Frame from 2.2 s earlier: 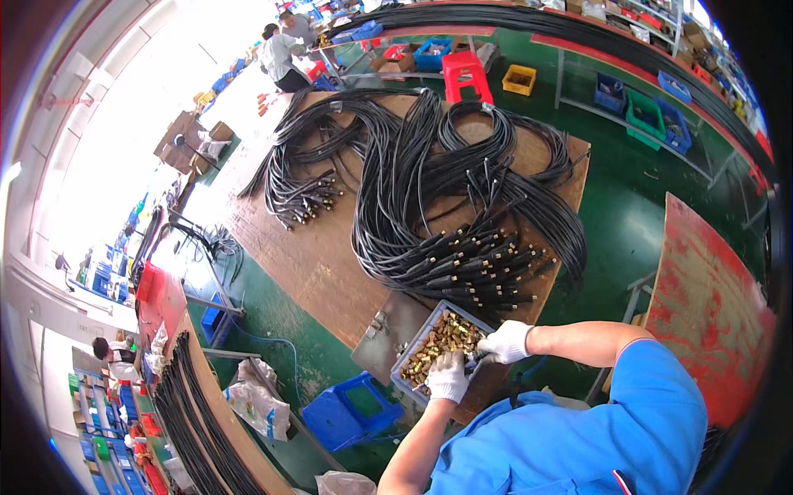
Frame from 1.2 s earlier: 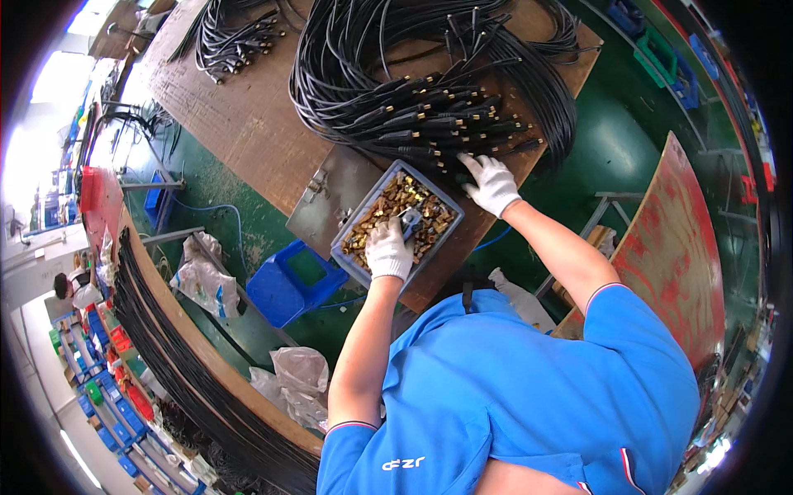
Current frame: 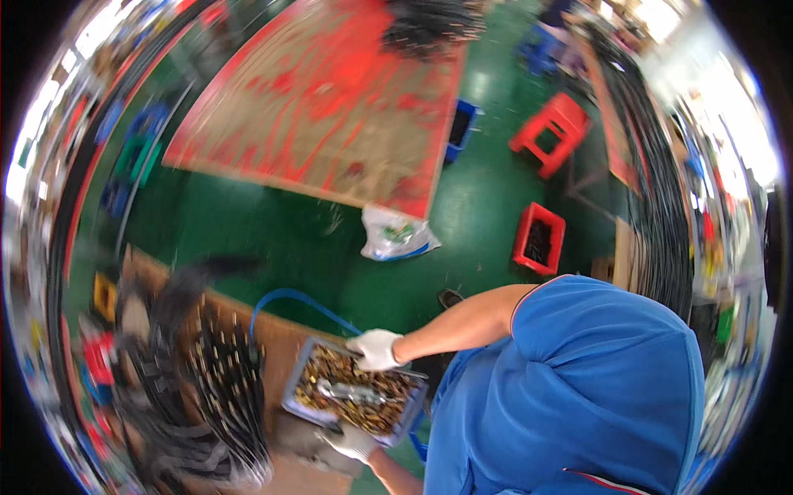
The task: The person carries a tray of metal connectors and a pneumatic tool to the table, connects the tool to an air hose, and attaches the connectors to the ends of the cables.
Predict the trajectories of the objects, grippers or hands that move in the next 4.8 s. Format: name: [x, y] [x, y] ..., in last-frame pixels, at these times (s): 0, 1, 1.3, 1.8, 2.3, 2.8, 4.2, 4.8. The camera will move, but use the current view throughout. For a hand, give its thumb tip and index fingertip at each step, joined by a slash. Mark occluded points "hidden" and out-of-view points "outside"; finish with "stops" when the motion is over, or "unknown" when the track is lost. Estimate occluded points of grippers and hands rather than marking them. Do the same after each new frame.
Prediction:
grey-blue tray of brass connectors: [354, 391] [557, 119] [560, 93] [543, 56] [520, 28] [499, 15] [442, 9] outside
silver pneumatic tool: [351, 394] [552, 125] [559, 99] [542, 63] [518, 35] [497, 20] [434, 11] hidden
left hand: [339, 421]/[328, 421] [526, 119]/[522, 117] [536, 89]/[534, 87] [522, 55]/[520, 53] [502, 31]/[500, 31] [486, 17]/[485, 17] [477, 21]/[476, 23] [522, 76]/[522, 83]
right hand: [363, 365]/[356, 351] [575, 127]/[572, 131] [577, 103]/[578, 110] [556, 65]/[558, 71] [531, 36]/[531, 41] [508, 22]/[507, 26] [439, 7]/[436, 8] outside

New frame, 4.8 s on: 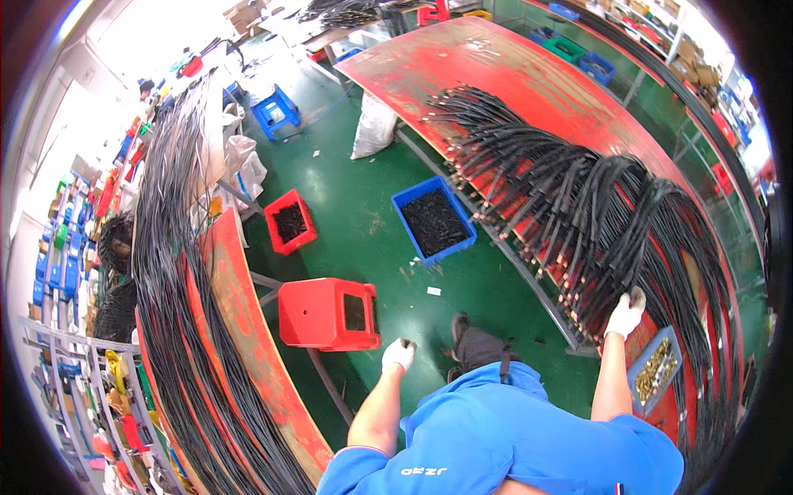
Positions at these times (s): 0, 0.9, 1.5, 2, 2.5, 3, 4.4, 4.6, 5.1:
dark metal fixture plate: hidden [313, 34] [313, 34] [313, 34] [313, 34] [312, 37] [300, 39] [298, 36] [279, 49]
blue plastic stool: [275, 113] [275, 113] [275, 113] [275, 113] [275, 113] [275, 113] [288, 121] [287, 121] [296, 96]
left hand: [416, 344]/[411, 345] [318, 262]/[320, 269] [271, 161]/[272, 166] [275, 108]/[273, 114] [303, 53]/[306, 58] [306, 59]/[308, 63] [289, 122]/[292, 123] [291, 116]/[295, 117] [318, 79]/[324, 78]
right hand: [630, 296]/[639, 288] [311, 144]/[310, 144] [340, 112]/[344, 114] [308, 69]/[311, 71] [307, 78]/[309, 82] [309, 60]/[311, 66] [305, 59]/[299, 65] [307, 63]/[298, 66] [299, 78]/[295, 77]

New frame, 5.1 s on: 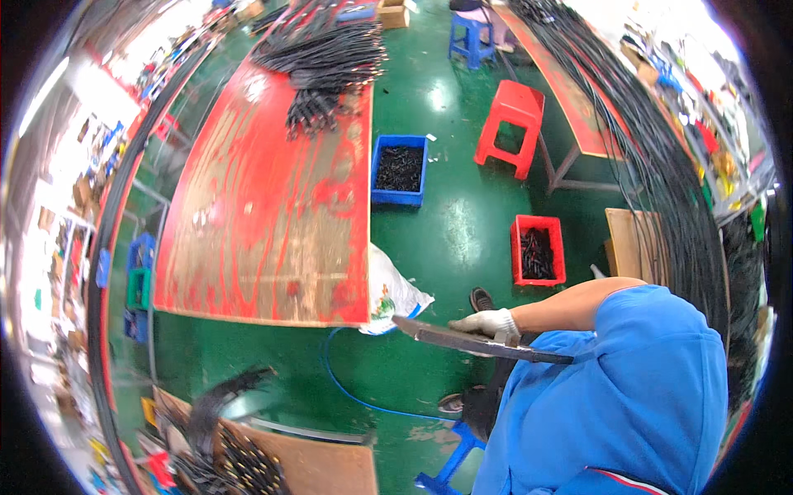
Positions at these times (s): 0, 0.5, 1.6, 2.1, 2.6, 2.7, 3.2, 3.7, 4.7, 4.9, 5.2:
dark metal fixture plate: [481, 343] [531, 176] [485, 42] [453, 11] [427, 1] [421, 3] outside [383, 15] [364, 39] [353, 31] [356, 31]
blue plastic stool: [449, 460] [416, 382] [383, 168] [394, 123] [401, 104] [405, 105] [437, 100] [394, 40] stops
left hand: [396, 461]/[384, 460] [368, 341]/[356, 341] [416, 134]/[408, 137] [420, 107]/[413, 114] [421, 86]/[416, 96] [423, 87]/[420, 97] [438, 87]/[441, 98] [379, 26]/[374, 25] [370, 38]/[368, 41] [366, 35]/[364, 37] [368, 36]/[358, 36]
right hand: [453, 323]/[459, 345] [518, 185]/[517, 214] [488, 53]/[483, 58] [453, 19]/[453, 25] [426, 6]/[427, 13] [421, 7]/[423, 14] [404, 3]/[406, 7] [376, 19]/[381, 20] [359, 32]/[369, 37] [357, 23]/[360, 25] [392, 17]/[394, 20]

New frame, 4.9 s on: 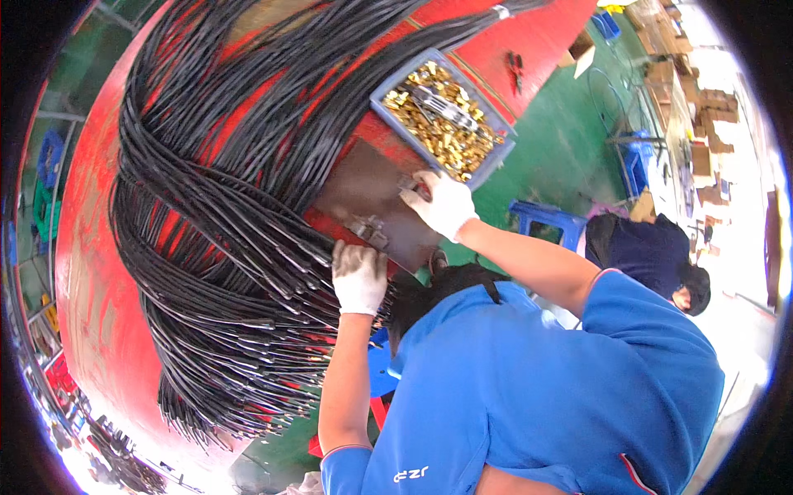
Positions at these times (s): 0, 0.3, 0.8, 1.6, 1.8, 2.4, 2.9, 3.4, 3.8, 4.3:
left hand: [384, 255]/[375, 256] [389, 250]/[368, 234] [339, 229]/[314, 224] [573, 45]/[569, 36] [599, 63]/[600, 58] [535, 62]/[525, 61] [586, 62]/[580, 62] [602, 87]/[597, 86] [613, 100]/[611, 100] [600, 98]/[595, 96]
right hand: [413, 192]/[423, 183] [497, 233]/[496, 228] [548, 269]/[542, 273] [593, 170]/[585, 173] [601, 166]/[593, 170] [616, 137]/[610, 143] [625, 117]/[620, 121] [614, 111]/[610, 115] [599, 123]/[601, 126] [606, 83]/[605, 84]

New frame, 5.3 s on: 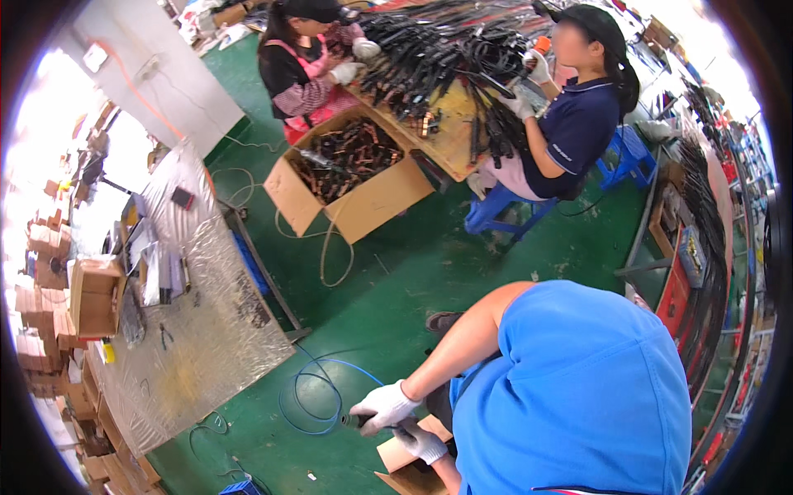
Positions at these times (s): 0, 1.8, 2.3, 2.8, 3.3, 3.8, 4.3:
silver pneumatic tool: hidden hidden [707, 257] [707, 257] [684, 270] [702, 267] [718, 236]
long looped blue air hose: [317, 394] [611, 249] [669, 268] [679, 252] [681, 242] [669, 240] [686, 237]
left hand: [405, 420]/[397, 417] [633, 246]/[629, 249] [648, 211]/[643, 215] [690, 241]/[686, 243] [678, 282]/[676, 277] [699, 278]/[694, 277] [705, 238]/[706, 248]
right hand: [368, 433]/[368, 425] [656, 271]/[654, 281] [664, 234]/[657, 240] [675, 225]/[670, 235] [683, 228]/[676, 237] [686, 234]/[676, 243] [700, 230]/[697, 240]

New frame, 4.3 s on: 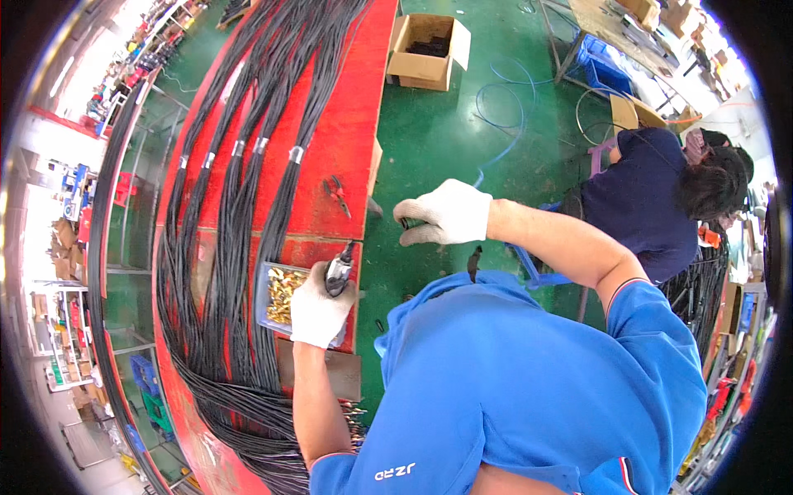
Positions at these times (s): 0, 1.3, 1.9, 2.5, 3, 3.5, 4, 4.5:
silver pneumatic tool: [338, 271] [400, 267] [295, 286] [286, 276] [301, 281] [313, 296] [313, 286] [304, 285]
long looped blue air hose: [508, 126] [498, 118] [448, 153] [433, 137] [435, 156] [446, 156] [422, 139] [400, 101]
left hand: [351, 285]/[337, 273] [398, 280]/[390, 274] [313, 285]/[299, 290] [301, 278]/[283, 278] [317, 284]/[304, 280] [332, 300]/[321, 290] [336, 284]/[325, 280] [326, 282]/[312, 291]
right hand: [412, 242]/[410, 221] [431, 277]/[437, 265] [481, 240]/[483, 229] [512, 278]/[517, 272] [341, 257]/[320, 250] [343, 271]/[336, 256] [332, 253]/[313, 244] [486, 252]/[490, 242]

